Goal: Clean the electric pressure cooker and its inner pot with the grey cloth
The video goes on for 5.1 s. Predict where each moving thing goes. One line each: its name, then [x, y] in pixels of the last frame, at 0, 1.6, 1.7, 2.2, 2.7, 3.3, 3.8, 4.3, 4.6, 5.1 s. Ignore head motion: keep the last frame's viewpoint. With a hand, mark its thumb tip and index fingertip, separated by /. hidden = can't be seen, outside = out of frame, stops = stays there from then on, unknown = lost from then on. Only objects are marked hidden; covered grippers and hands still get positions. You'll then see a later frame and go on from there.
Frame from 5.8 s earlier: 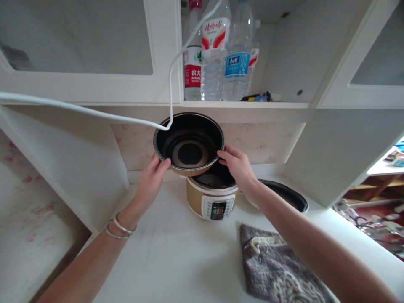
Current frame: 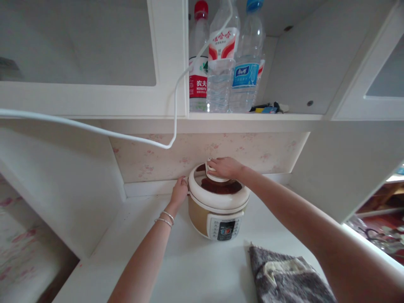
grey patterned cloth: [287, 278] [271, 178] [254, 164] [221, 166] [233, 179] [217, 186] [216, 176] [211, 180] [207, 182] [234, 202]
right hand: [208, 173]/[209, 166] [268, 161]/[268, 157] [251, 158]/[251, 153] [215, 157]/[213, 160] [229, 177]/[232, 167] [235, 174]/[232, 170] [265, 256]/[260, 256] [258, 262]/[252, 263] [255, 263]/[250, 264] [255, 264]/[249, 263]

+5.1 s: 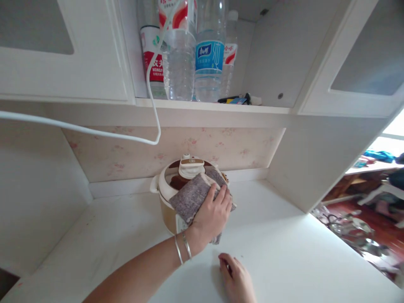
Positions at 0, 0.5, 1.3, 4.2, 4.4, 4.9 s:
gold and white pressure cooker: [187, 212] [187, 212] [187, 212] [222, 202] [223, 204] [248, 204]
white and brown cooker lid: [189, 176] [189, 176] [189, 176] [224, 174] [226, 176] [253, 178]
grey patterned cloth: [201, 200] [189, 225] [191, 226] [290, 283] stops
left hand: [229, 213]/[237, 199] [202, 237]/[214, 226] [189, 230]/[170, 217] [205, 215]/[200, 206] [209, 217]/[201, 207] [228, 211]/[223, 202]
right hand: [223, 260]/[218, 260] [224, 260]/[219, 261] [216, 263]/[215, 256] [257, 188]/[244, 190] [262, 192]/[247, 192] [287, 198]/[274, 201]

